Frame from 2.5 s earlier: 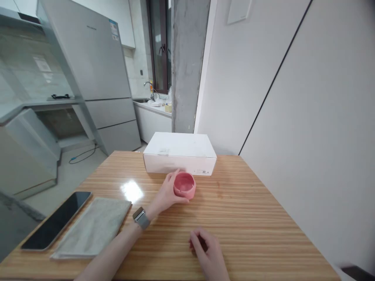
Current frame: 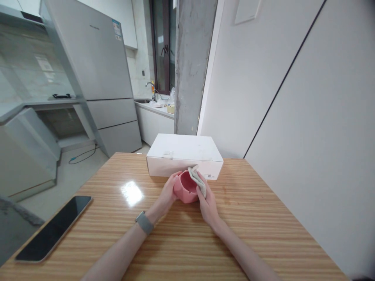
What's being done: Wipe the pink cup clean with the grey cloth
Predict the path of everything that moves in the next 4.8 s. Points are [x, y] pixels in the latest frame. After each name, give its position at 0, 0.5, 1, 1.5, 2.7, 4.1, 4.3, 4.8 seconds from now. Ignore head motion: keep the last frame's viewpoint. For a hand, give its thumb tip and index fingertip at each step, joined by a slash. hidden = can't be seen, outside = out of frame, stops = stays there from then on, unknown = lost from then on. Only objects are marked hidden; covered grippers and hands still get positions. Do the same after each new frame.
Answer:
pink faceted cup: [186, 187] [183, 195] [181, 187] [181, 201] hidden [182, 197] [183, 200] [185, 200]
grey cloth: [198, 180] [192, 184] [189, 183] [193, 197] [192, 197] [189, 188] [191, 189] [192, 190]
left hand: [180, 177]/[184, 172] [180, 176]/[188, 179] [176, 178]/[182, 175] [184, 180]/[187, 188] unknown
right hand: [197, 187]/[199, 172] [193, 199]/[187, 183] [187, 198]/[181, 188] [188, 216]/[184, 216] [190, 213]/[194, 219] [187, 201]/[191, 207] [190, 204]/[193, 210] [192, 203]/[195, 209]

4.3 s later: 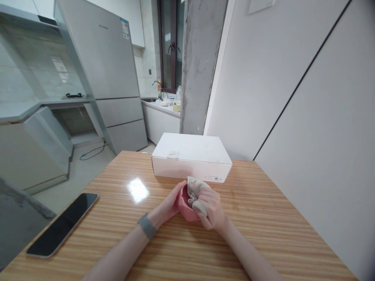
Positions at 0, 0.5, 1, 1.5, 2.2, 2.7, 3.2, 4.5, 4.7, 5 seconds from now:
pink faceted cup: [188, 203] [190, 203] [189, 202] [189, 207] [190, 198] [186, 213] [187, 206] [191, 203] [192, 207] [187, 219]
grey cloth: [197, 194] [199, 195] [199, 194] [199, 197] [201, 194] [198, 203] [198, 198] [202, 196] [203, 199] [198, 207]
left hand: [187, 182]/[193, 188] [190, 185]/[195, 190] [188, 185]/[196, 187] [190, 185]/[196, 191] [188, 191]/[189, 194] [186, 190]/[189, 197] [186, 189]/[187, 197] [188, 194]/[193, 196] [183, 187]/[197, 196] [184, 191]/[192, 201]
right hand: [195, 209]/[199, 216] [198, 208]/[201, 214] [197, 208]/[199, 214] [197, 213]/[199, 219] [198, 209]/[196, 212] [197, 222]/[200, 229] [196, 215]/[197, 220] [201, 212]/[204, 219] [205, 212]/[209, 222] [200, 224]/[206, 233]

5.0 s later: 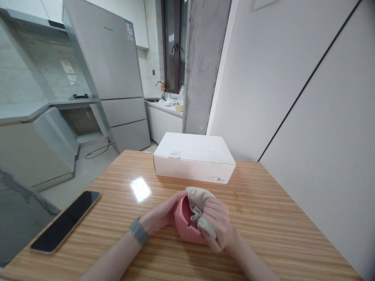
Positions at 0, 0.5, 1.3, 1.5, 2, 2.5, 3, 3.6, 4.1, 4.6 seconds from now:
pink faceted cup: [188, 220] [190, 197] [189, 208] [189, 197] [188, 211] [188, 209] [189, 198] [188, 211] [190, 197] [188, 210]
grey cloth: [200, 208] [203, 193] [200, 199] [202, 193] [200, 202] [200, 199] [203, 194] [201, 205] [204, 195] [201, 203]
left hand: [186, 191]/[194, 202] [189, 193]/[194, 184] [188, 191]/[194, 193] [189, 191]/[193, 190] [187, 188]/[194, 194] [188, 192]/[190, 198] [192, 194]/[194, 190] [189, 194]/[191, 202] [193, 196]/[193, 193] [188, 195]/[192, 200]
right hand: [202, 227]/[208, 235] [197, 208]/[200, 215] [200, 215]/[203, 222] [195, 206]/[197, 214] [195, 223]/[201, 227] [200, 217]/[204, 223] [196, 207]/[198, 214] [200, 225]/[203, 231] [199, 212]/[200, 218] [200, 222]/[204, 228]

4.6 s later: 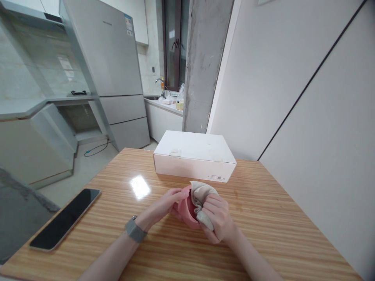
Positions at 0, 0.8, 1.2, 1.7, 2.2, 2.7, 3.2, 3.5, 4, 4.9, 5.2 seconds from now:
pink faceted cup: [189, 208] [191, 194] [190, 207] [189, 205] [191, 199] [186, 214] [188, 205] [190, 198] [186, 211] [188, 208] [188, 205]
grey cloth: [202, 201] [205, 192] [204, 200] [204, 199] [206, 194] [199, 206] [200, 198] [203, 193] [200, 202] [202, 202] [201, 199]
left hand: [190, 193]/[192, 199] [191, 192]/[191, 194] [188, 188]/[194, 192] [191, 193]/[193, 199] [186, 185]/[198, 189] [189, 193]/[192, 198] [190, 188]/[190, 199] [189, 188]/[194, 192] [189, 194]/[190, 196] [186, 188]/[192, 196] [190, 194]/[190, 199]
right hand: [201, 220]/[204, 227] [197, 206]/[198, 213] [200, 220]/[205, 227] [201, 216]/[204, 223] [199, 211]/[202, 219] [196, 230]/[200, 233] [194, 216]/[198, 222] [194, 209]/[197, 215] [198, 225]/[202, 227] [196, 225]/[201, 228] [196, 220]/[200, 224]

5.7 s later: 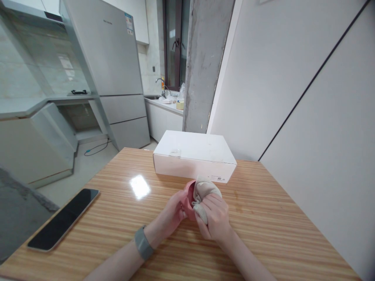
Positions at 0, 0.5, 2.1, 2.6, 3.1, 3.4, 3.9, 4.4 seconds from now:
pink faceted cup: [191, 200] [186, 216] [189, 210] [189, 197] [186, 212] [190, 201] [189, 194] [192, 200]
grey cloth: [204, 195] [199, 206] [200, 200] [205, 195] [199, 203] [201, 196] [216, 184] [212, 187]
left hand: [189, 191]/[194, 193] [187, 194]/[190, 197] [188, 191]/[190, 200] [186, 187]/[195, 193] [187, 191]/[190, 199] [189, 191]/[192, 192] [181, 183]/[188, 183] [184, 186]/[191, 186]
right hand: [196, 212]/[198, 219] [196, 231]/[202, 235] [202, 222]/[206, 227] [197, 213]/[199, 219] [195, 227]/[201, 230] [201, 211]/[196, 217] [230, 177]/[222, 173] [212, 182]/[207, 180]

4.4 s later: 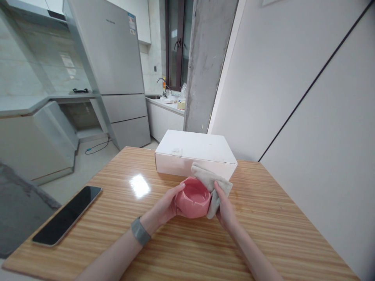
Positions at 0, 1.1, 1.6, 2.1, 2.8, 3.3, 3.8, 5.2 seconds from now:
pink faceted cup: [193, 198] [196, 197] [198, 209] [195, 194] [202, 204] [196, 194] stops
left hand: [185, 185]/[192, 185] [183, 183]/[190, 186] [191, 205]/[198, 188] [191, 194]/[190, 178] [190, 199]/[197, 189] [191, 196]/[189, 177] [187, 188]/[189, 181] [188, 184]/[196, 186]

